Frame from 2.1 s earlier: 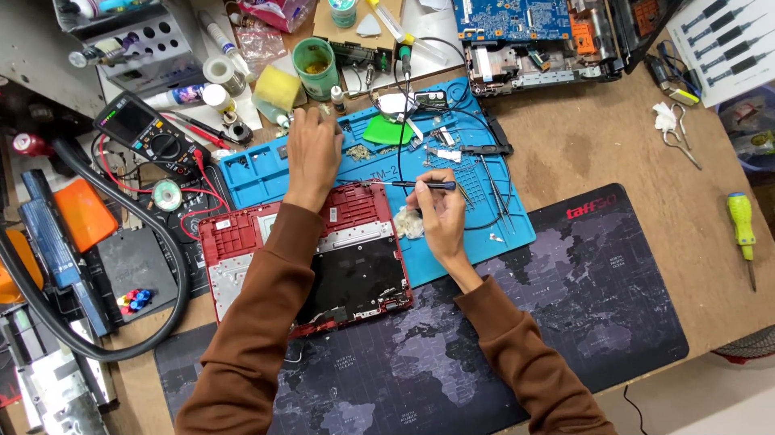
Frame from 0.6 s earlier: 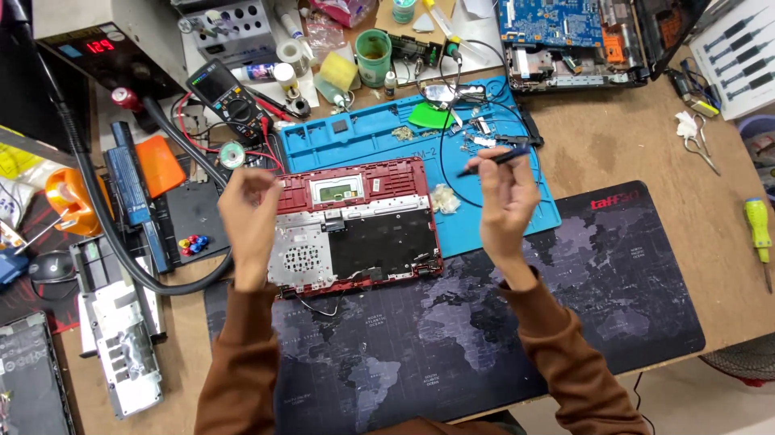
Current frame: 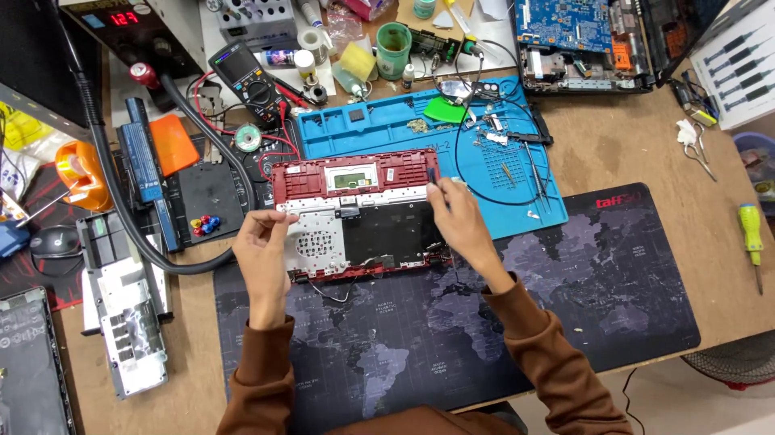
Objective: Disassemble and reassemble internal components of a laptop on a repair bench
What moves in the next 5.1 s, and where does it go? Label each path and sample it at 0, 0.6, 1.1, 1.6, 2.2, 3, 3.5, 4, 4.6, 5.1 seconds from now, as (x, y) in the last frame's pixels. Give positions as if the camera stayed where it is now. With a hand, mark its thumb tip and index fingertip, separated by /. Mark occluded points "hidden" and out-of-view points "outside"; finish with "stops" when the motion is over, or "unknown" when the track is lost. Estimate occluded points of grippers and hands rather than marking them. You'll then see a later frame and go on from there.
red laptop palmrest assembly: (361, 215) (343, 205) stops
dark blue precision screwdriver: (436, 188) (408, 148) (482, 143) (510, 170) (518, 172) (478, 169) (463, 170) (464, 162) (470, 162) (470, 164)
left hand: (292, 219)/(287, 218) (287, 243)/(288, 249) (362, 228)/(369, 222) (425, 206)/(432, 193) (432, 206)/(446, 194) (430, 215)/(427, 203) stops
right hand: (429, 191)/(430, 204) (400, 139)/(402, 153) (498, 131)/(486, 124) (531, 165)/(524, 156) (537, 166)/(528, 158) (484, 172)/(503, 158) (461, 172)/(480, 159) (467, 162)/(478, 150) (462, 161)/(486, 151) (465, 161)/(489, 154)

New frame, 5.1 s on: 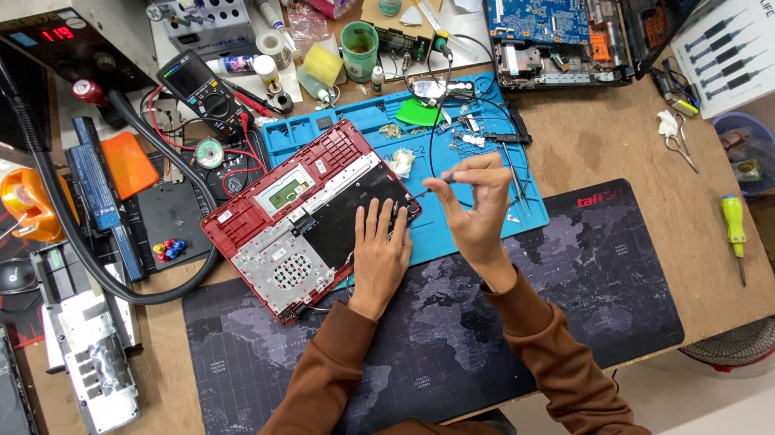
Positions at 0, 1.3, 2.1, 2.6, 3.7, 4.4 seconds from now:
dark blue precision screwdriver: (441, 180) (469, 174) (465, 180) (466, 181) (492, 185) (464, 191)
left hand: (406, 228)/(405, 210) (408, 187)/(393, 167) (371, 115)/(375, 110) (373, 114)/(370, 110) (369, 213)/(370, 208) (380, 226)/(379, 220)
right hand: (436, 176)/(460, 170) (471, 180)/(466, 164) (464, 181)/(458, 167) (463, 182)/(458, 169) (497, 182)/(504, 167) (476, 181)/(500, 171)

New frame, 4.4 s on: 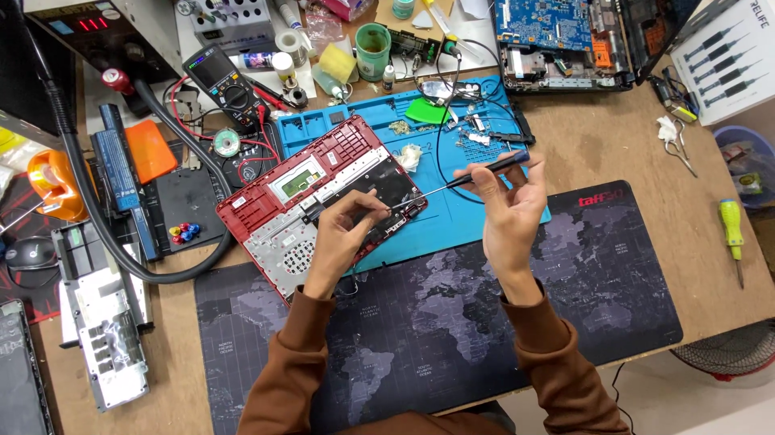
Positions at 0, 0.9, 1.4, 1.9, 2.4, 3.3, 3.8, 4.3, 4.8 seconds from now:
dark blue precision screwdriver: (469, 178) (438, 185) (431, 183) (434, 187) (443, 185) (439, 177) (436, 178) (443, 174) (446, 170)
left hand: (387, 212)/(387, 206) (410, 221)/(399, 197) (410, 221)/(399, 198) (410, 221)/(399, 199) (410, 221)/(399, 199) (410, 221)/(399, 191) (414, 224)/(404, 187) (411, 213)/(401, 186) (411, 210)/(402, 187)
right hand: (480, 168)/(503, 159) (443, 188)/(457, 175) (437, 185)/(446, 171) (422, 191)/(450, 176) (432, 185)/(460, 175) (443, 176)/(454, 163) (438, 180)/(449, 167) (446, 172)/(461, 157) (446, 174)/(464, 163)

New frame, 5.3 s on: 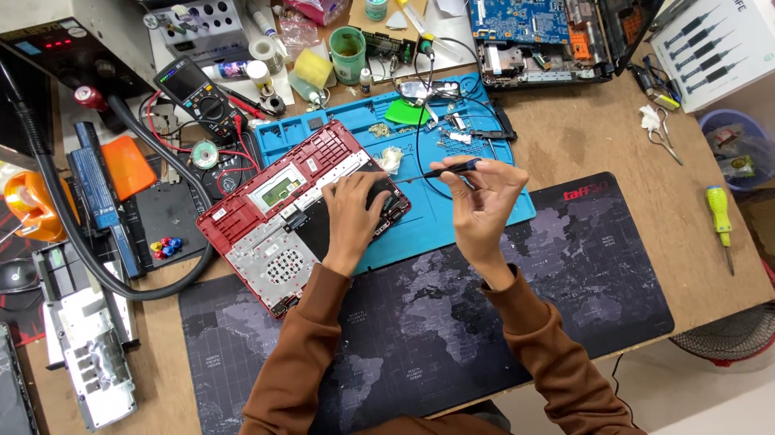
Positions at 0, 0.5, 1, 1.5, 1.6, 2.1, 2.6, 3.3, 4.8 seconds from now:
red laptop palmrest assembly: (303, 217) (303, 217) (303, 217) (307, 213) (308, 213) (307, 217) (316, 222) (373, 223) (365, 223)
dark blue precision screwdriver: (438, 172) (505, 170) (465, 170) (427, 201) (421, 194) (402, 180) (414, 208) (433, 294) (434, 135)
left hand: (390, 192)/(388, 175) (416, 177)/(409, 182) (391, 172)/(390, 174) (269, 233)/(247, 205) (255, 256)/(221, 234) (248, 277)/(200, 248) (231, 258)/(211, 222) (300, 172)/(321, 145) (372, 113)/(366, 117)
right hand: (452, 170)/(480, 164) (512, 168)/(554, 161) (466, 177)/(463, 155) (414, 200)/(411, 194) (407, 193)/(407, 188) (385, 181)/(395, 185) (390, 212)/(414, 233) (409, 298)/(422, 319) (436, 135)/(435, 129)

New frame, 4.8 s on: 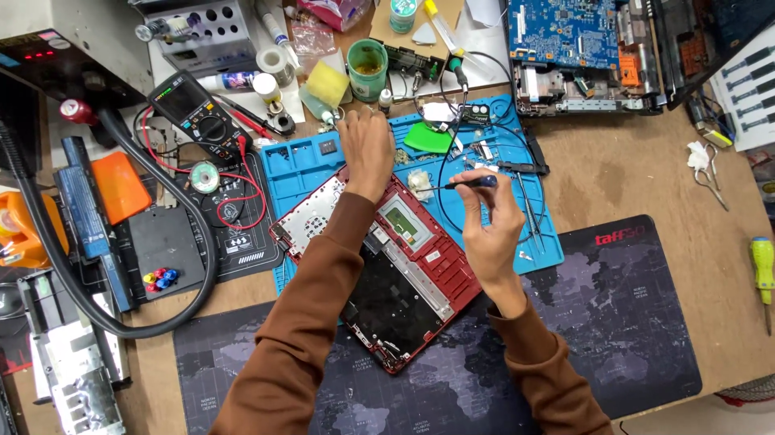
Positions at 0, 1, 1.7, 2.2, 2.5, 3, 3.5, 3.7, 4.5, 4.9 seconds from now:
dark blue precision screwdriver: (464, 184) (471, 184) (463, 197) (337, 231) (315, 239) (294, 233) (248, 236) (254, 238) (252, 236) (240, 241)
left hand: (388, 129)/(382, 135) (384, 135)/(383, 138) (271, 227)/(277, 227) (269, 239)/(255, 229) (271, 243)/(258, 232) (266, 242)/(245, 222) (256, 241)/(273, 226) (253, 245)/(266, 223) stops
right hand: (466, 184)/(464, 176) (471, 183)/(465, 178) (461, 197)/(460, 186) (351, 228)/(355, 215) (324, 235)/(329, 224) (300, 229)/(314, 193) (257, 239)/(244, 226) (255, 239)/(255, 226) (245, 239)/(254, 227) (241, 232)/(233, 223)

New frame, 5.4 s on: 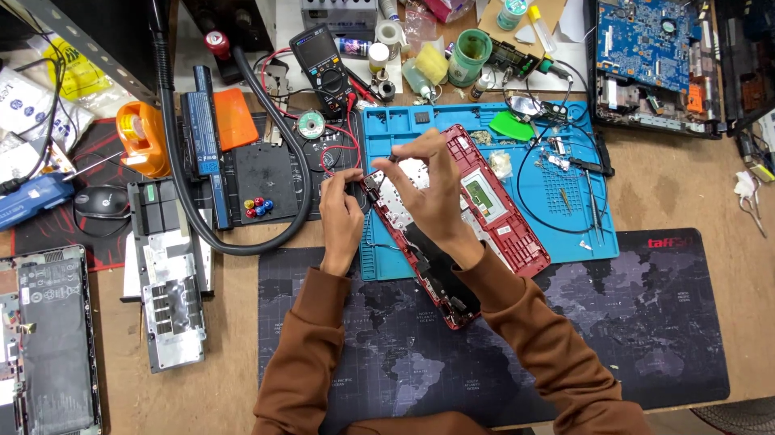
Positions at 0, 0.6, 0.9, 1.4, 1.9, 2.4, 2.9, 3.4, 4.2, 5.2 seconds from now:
red laptop palmrest assembly: (457, 225) (457, 225) (457, 225) (463, 228) (453, 242) (423, 226) (420, 215) stops
dark blue precision screwdriver: (391, 160) (383, 168) (475, 163) (513, 275) (538, 291) (528, 235) (520, 204) (493, 130) outside hidden
left hand: (342, 198)/(363, 173) (345, 198)/(366, 171) (355, 185)/(368, 174) (415, 165)/(418, 152) (401, 170)/(396, 175) (333, 205)/(339, 214) (362, 223)/(336, 209) (357, 162)/(353, 153) (353, 137)/(350, 128) (357, 141)/(352, 141)
right hand: (383, 163)/(399, 150) (381, 165)/(390, 155) (477, 176)/(477, 148) (508, 280)/(515, 282) (525, 291)/(527, 295) (515, 226)/(513, 243) (501, 194)/(502, 200) (484, 136)/(472, 123) outside (427, 164)/(431, 172)

